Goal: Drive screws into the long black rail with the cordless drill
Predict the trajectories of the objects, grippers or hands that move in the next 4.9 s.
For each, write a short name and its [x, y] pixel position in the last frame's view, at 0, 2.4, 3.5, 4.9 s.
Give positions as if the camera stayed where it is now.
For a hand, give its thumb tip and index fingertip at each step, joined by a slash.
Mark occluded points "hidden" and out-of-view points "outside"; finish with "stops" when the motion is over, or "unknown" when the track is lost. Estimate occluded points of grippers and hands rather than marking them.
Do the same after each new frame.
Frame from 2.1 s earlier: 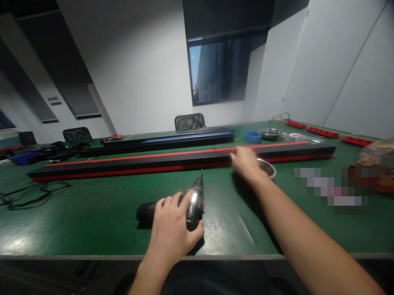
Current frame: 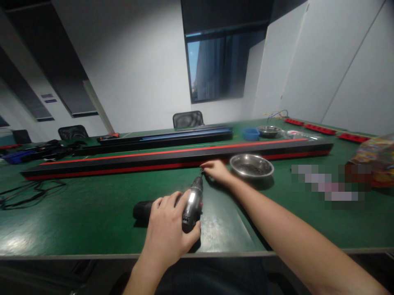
right hand: [206, 170]/[199, 167] [237, 157]/[237, 161] [204, 165]/[203, 168] [205, 170]/[202, 166]

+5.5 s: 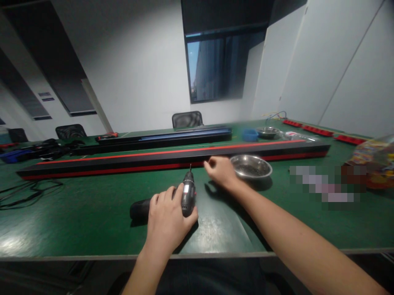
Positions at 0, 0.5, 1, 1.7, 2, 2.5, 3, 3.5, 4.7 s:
black and silver cordless drill: [186, 201] [186, 197] [186, 196] [191, 207] stops
left hand: [192, 205]/[186, 185] [191, 201]/[184, 183] [191, 201]/[186, 184] [195, 216]/[194, 190] stops
right hand: [205, 163]/[207, 167] [235, 155]/[239, 158] [236, 168]/[241, 167] [228, 152]/[228, 155] [207, 163]/[206, 165] [207, 166]/[206, 170] [209, 163]/[207, 170] [209, 163]/[207, 170] [212, 157]/[205, 167]

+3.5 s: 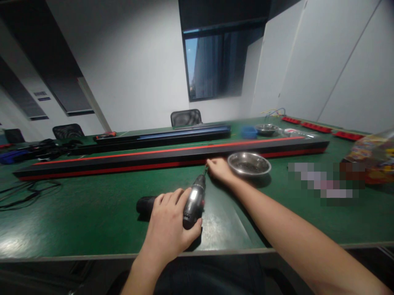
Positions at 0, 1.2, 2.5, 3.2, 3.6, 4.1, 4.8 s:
left hand: [197, 217]/[194, 190] [196, 217]/[194, 190] [185, 200]/[185, 189] [180, 191]/[182, 186] [180, 191]/[182, 188] stops

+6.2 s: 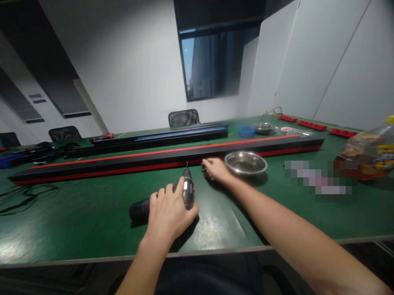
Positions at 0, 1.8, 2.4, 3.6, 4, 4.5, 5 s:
black and silver cordless drill: [186, 196] [184, 194] [186, 200] [190, 205] stops
left hand: [192, 202]/[184, 178] [189, 200]/[183, 179] [191, 208]/[188, 181] [195, 216]/[194, 188] stops
right hand: [203, 161]/[201, 167] [232, 159]/[239, 161] unknown

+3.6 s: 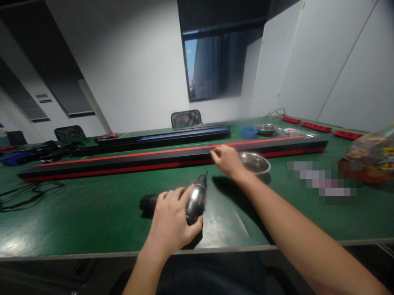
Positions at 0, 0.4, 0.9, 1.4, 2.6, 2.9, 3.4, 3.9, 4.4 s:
black and silver cordless drill: [193, 204] [194, 204] [193, 204] [193, 204] [193, 204] [193, 204] [192, 202] [188, 194] [187, 193]
left hand: [198, 215]/[197, 187] [199, 214]/[197, 187] [198, 215]/[196, 188] [198, 214]/[196, 187] [198, 215]/[196, 188] [198, 215]/[196, 188] [197, 211]/[193, 185] [194, 198]/[186, 180] [193, 199]/[186, 179]
right hand: [212, 152]/[213, 156] [207, 164]/[205, 164] [208, 164]/[207, 165] [208, 165]/[207, 166] [207, 165]/[206, 166] [208, 165]/[206, 166] [208, 165]/[207, 165] [226, 152]/[228, 154] [235, 168]/[240, 165]

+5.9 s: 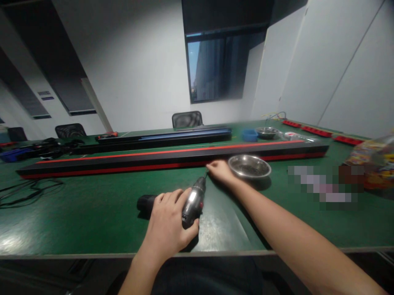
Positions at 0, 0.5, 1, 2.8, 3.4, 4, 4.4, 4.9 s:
right hand: [207, 166]/[206, 169] [209, 164]/[206, 167] [207, 163]/[206, 164] [241, 165]/[242, 166] [210, 166]/[209, 168] [209, 167]/[208, 171] [211, 164]/[209, 170] [209, 166]/[208, 173]

